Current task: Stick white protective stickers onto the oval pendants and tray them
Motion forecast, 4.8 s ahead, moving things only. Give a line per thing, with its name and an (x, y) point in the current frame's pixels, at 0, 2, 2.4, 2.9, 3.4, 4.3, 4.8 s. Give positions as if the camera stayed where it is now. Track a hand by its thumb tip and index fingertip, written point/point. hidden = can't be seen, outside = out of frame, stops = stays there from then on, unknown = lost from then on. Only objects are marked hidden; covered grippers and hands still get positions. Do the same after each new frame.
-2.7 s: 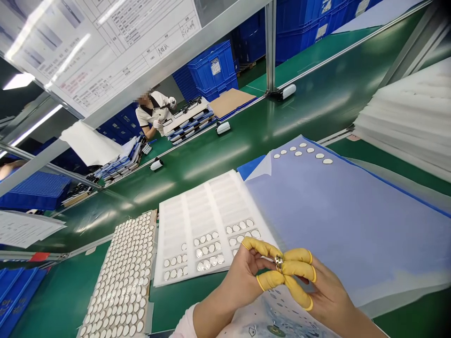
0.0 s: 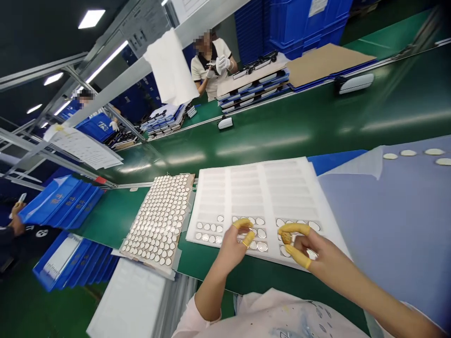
gold oval pendant with white back: (244, 231) hidden hidden hidden (217, 219) stops
gold oval pendant with white back: (286, 238) hidden hidden hidden (211, 219) stops
gold oval pendant with white back: (390, 156) (390, 156) (381, 153) (414, 155) outside (431, 329) (411, 320)
left hand: (253, 232)/(249, 222) (401, 196)/(418, 199) (400, 164)/(392, 156) (449, 169)/(433, 163) outside outside/(439, 308) (402, 319)/outside
right hand: (286, 244)/(280, 234) outside outside outside outside outside (438, 326)/(412, 332)

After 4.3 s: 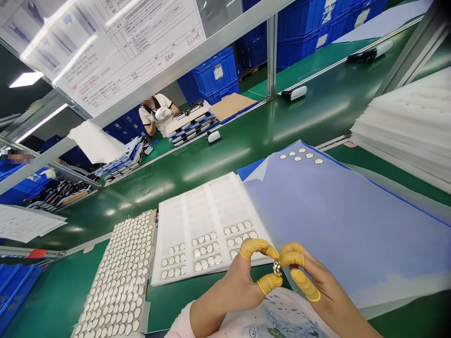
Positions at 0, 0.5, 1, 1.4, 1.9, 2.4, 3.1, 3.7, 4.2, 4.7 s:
gold oval pendant with white back: (276, 268) (267, 267) (243, 279) (246, 282) (249, 271) (256, 271) (261, 273) (260, 269) (251, 268) (246, 268)
gold oval pendant with white back: (279, 269) (273, 268) (270, 256) (261, 264) (259, 270) (264, 277) (268, 277) (267, 273) (279, 281) (272, 298)
left hand: (279, 278)/(271, 252) (267, 269)/(278, 256) (244, 260)/(250, 262) (241, 291)/(243, 288) (258, 273)/(253, 275) (260, 275)/(256, 278) (261, 271)/(260, 274) (273, 288)/(272, 267) (259, 289)/(260, 265) (255, 288)/(255, 262)
right hand: (290, 267)/(283, 274) (277, 264)/(275, 275) (275, 258)/(273, 260) (267, 266)/(263, 266) (268, 273)/(262, 274) (274, 281)/(261, 280) (271, 278)/(265, 268) (275, 279)/(267, 260) (282, 286)/(272, 270) (267, 300)/(267, 300)

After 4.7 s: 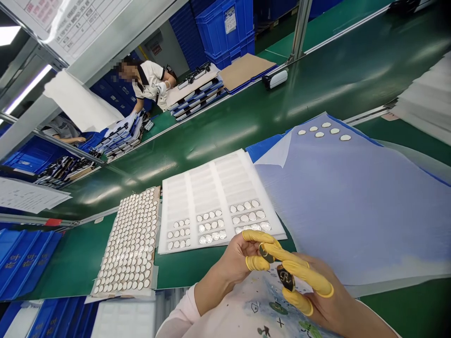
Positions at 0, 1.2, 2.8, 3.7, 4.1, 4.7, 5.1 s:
gold oval pendant with white back: (267, 253) (232, 246) (167, 226) (167, 225) (163, 224) stops
gold oval pendant with white back: (286, 278) hidden (234, 250) (240, 248) stops
left hand: (271, 270)/(268, 242) (241, 262)/(244, 237) (168, 228)/(169, 226) (166, 231)/(170, 228) (227, 242)/(234, 248) (232, 235)/(239, 253) (232, 236)/(237, 248)

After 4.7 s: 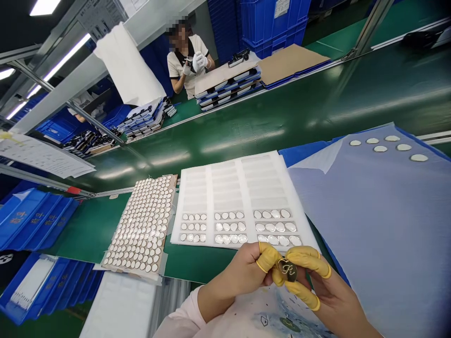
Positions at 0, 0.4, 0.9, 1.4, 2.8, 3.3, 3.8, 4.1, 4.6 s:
gold oval pendant with white back: (288, 269) (283, 267) (287, 266) (283, 259) (182, 207) (195, 204) hidden hidden hidden
gold oval pendant with white back: (355, 143) (355, 143) (355, 143) (355, 143) (355, 143) (355, 143) (355, 143) (356, 143) (372, 138)
gold oval pendant with white back: (381, 148) (381, 148) (381, 148) (381, 148) (381, 148) (381, 148) (381, 148) (385, 148) (391, 145)
left hand: (278, 250)/(275, 270) (278, 252)/(272, 263) (282, 252)/(274, 264) (277, 248)/(272, 258) (184, 209)/(187, 210) (195, 199)/(199, 200) (372, 157)/(383, 157) (366, 150)/(361, 145) (388, 142)/(383, 142)
right hand: (289, 276)/(286, 260) (284, 275)/(282, 256) (283, 251)/(289, 267) (279, 261)/(283, 269) (291, 257)/(287, 247) (360, 262)/(352, 254) unknown

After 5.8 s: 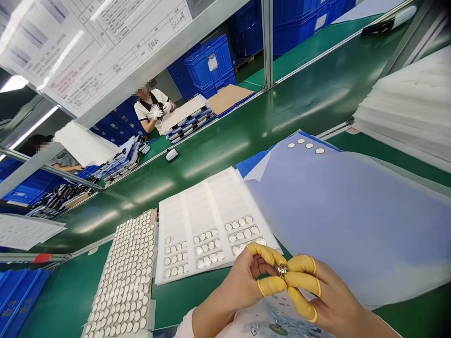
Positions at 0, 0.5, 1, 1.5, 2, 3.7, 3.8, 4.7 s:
gold oval pendant with white back: (280, 269) (273, 272) (271, 267) (264, 271) (264, 272) (226, 249) (221, 247) (151, 221)
gold oval pendant with white back: (284, 270) (276, 274) (273, 267) (287, 275) (288, 275) (245, 208) (243, 207) (245, 210)
left hand: (288, 289)/(272, 265) (273, 280)/(278, 266) (270, 262)/(270, 264) (262, 283)/(267, 259) (258, 287)/(263, 262) (230, 254)/(229, 247) (225, 251)/(225, 245) (152, 218)/(148, 218)
right hand: (291, 279)/(285, 286) (275, 262)/(278, 281) (273, 271)/(266, 260) (284, 280)/(279, 272) (287, 282)/(280, 269) (251, 210)/(249, 213) (252, 207)/(248, 213) (253, 216)/(254, 220)

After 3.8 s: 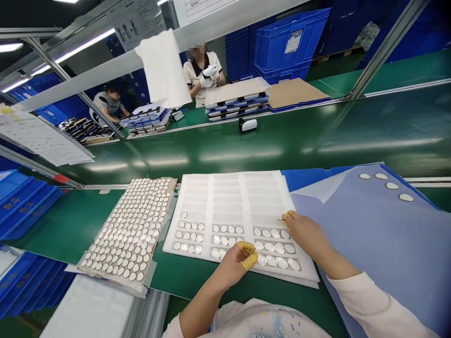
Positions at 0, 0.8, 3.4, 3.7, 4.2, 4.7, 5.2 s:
gold oval pendant with white back: (249, 250) (170, 189) hidden hidden hidden hidden hidden
gold oval pendant with white back: (364, 176) (364, 176) (364, 176) (368, 179) (394, 182) (387, 269) (377, 317)
gold oval pendant with white back: (406, 197) hidden (409, 200) (399, 202) (411, 199) (396, 271) (376, 314)
left hand: (259, 258)/(255, 250) (173, 187)/(168, 185) (368, 193)/(378, 192) (367, 181)/(368, 184) (391, 189)/(398, 191) (392, 284)/(390, 280) outside/(371, 325)
right hand: (297, 224)/(287, 228) (289, 232)/(289, 237) (406, 197)/(411, 194) (394, 205)/(401, 202) (398, 195)/(402, 192) (406, 281)/(408, 292) (381, 327)/(385, 337)

